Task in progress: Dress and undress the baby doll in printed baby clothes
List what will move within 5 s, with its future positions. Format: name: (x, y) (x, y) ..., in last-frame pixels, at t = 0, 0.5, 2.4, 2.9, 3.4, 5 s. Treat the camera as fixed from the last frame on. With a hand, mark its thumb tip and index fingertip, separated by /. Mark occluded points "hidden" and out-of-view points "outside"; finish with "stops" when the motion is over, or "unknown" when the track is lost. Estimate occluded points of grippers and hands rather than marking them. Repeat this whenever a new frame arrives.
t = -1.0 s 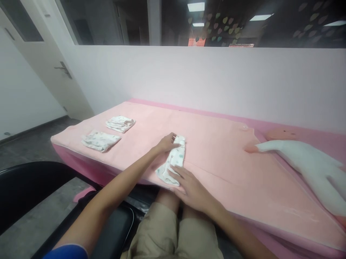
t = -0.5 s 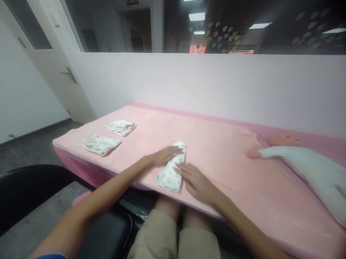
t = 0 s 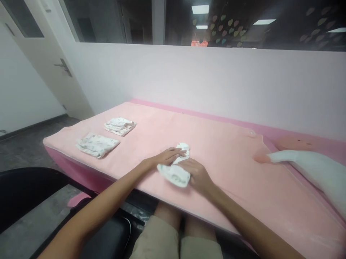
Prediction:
white printed baby pants: (177, 167) (183, 152) (99, 143) (103, 146) (101, 143) (101, 143)
left hand: (180, 156)/(187, 156) (180, 151)/(181, 152) (102, 136)/(84, 138) (119, 135)/(107, 136) (114, 139)/(108, 137) (127, 116)/(120, 117)
right hand: (182, 169)/(175, 169) (184, 149)/(184, 149) outside (187, 258)/outside (200, 240)/(195, 231) (191, 216)/(190, 216)

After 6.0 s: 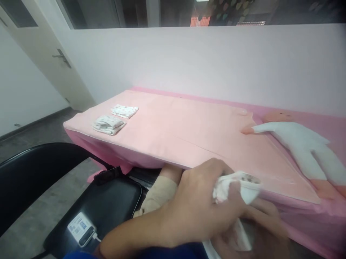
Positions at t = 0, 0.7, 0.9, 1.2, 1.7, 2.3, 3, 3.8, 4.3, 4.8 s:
white printed baby shirt: (238, 201) (221, 212) (221, 205) (212, 187) (197, 171) (195, 142) (188, 127) (186, 125) (185, 126) (189, 129)
left hand: (265, 208)/(249, 185) (216, 203)/(210, 186) (199, 182)/(197, 176) (190, 174)/(186, 172) (183, 152)/(180, 150) (190, 117)/(186, 116) (186, 107)/(182, 106) (174, 104)/(169, 105) (163, 107)/(158, 105) (160, 107)/(158, 106)
right hand: (216, 223)/(228, 208) (232, 201)/(232, 191) (247, 196)/(249, 195) (233, 192)/(236, 188) (218, 170)/(227, 175) (213, 128)/(223, 132) (200, 112)/(204, 110) (185, 120)/(189, 118) (184, 114)/(183, 115) (236, 122)/(237, 122)

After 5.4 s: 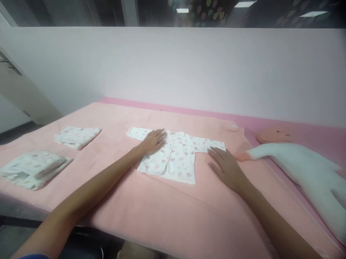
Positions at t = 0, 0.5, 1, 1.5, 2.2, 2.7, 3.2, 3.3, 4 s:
white printed baby shirt: (171, 155) (174, 153) (182, 156) (177, 159) (179, 152) (170, 153) (173, 157) stops
left hand: (166, 142)/(168, 134) (182, 143)/(177, 141) (193, 131)/(188, 137) (199, 147)/(198, 138) (175, 148)/(171, 146) (152, 130)/(149, 131) (158, 141)/(158, 132) (158, 141)/(158, 130) (161, 141)/(162, 133)
right hand: (212, 163)/(208, 152) (170, 175)/(177, 177) (219, 164)/(229, 174) (200, 187)/(193, 168) (155, 162)/(161, 166) (125, 158)/(126, 158) (131, 180)/(126, 162) (130, 180)/(127, 162) (131, 180)/(130, 165)

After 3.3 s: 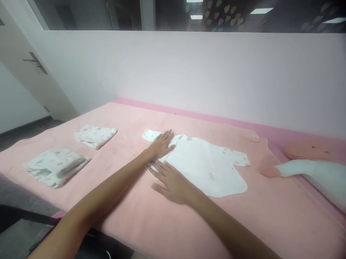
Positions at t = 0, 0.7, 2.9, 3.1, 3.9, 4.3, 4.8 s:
white printed baby shirt: (195, 163) (195, 163) (195, 163) (195, 163) (195, 163) (195, 163) (180, 164)
baby doll with white body: (329, 180) (329, 180) (340, 202) (279, 181) (210, 159) stops
left hand: (175, 146)/(175, 134) (179, 146)/(179, 137) (267, 171)/(255, 164) (223, 158)/(215, 155) (173, 146)/(173, 138) (178, 141)/(173, 132) (173, 143)/(171, 144)

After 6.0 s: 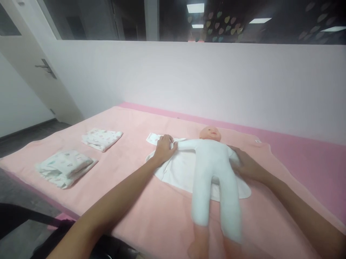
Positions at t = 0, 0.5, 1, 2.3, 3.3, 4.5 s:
white printed baby shirt: (185, 167) (212, 177) (204, 175) (205, 176) (203, 173) (206, 168)
baby doll with white body: (213, 161) (191, 157) (185, 158) (183, 156) (179, 153) (181, 152)
left hand: (176, 143)/(174, 143) (177, 137)/(176, 139) (148, 136)/(147, 137) unknown
right hand: (227, 161)/(223, 151) (206, 152)/(206, 143) (199, 156)/(199, 148) (214, 168)/(213, 155) (214, 165)/(221, 155) (218, 152)/(222, 156)

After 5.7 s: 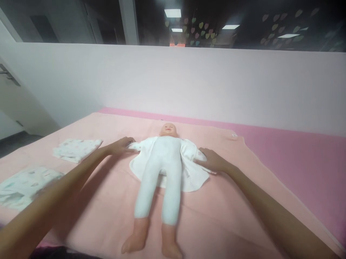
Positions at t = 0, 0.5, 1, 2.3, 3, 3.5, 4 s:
white printed baby shirt: (186, 164) (191, 160) (191, 159) (193, 161) (193, 160) (194, 165) (194, 165)
left hand: (137, 151)/(136, 145) (137, 148)/(135, 143) (144, 161)/(137, 160) (151, 137)/(149, 139) (149, 134)/(152, 132) outside outside
right hand: (194, 160)/(200, 160) (200, 150)/(201, 146) (200, 174)/(206, 175) (196, 142)/(197, 143) (196, 143)/(197, 142) unknown

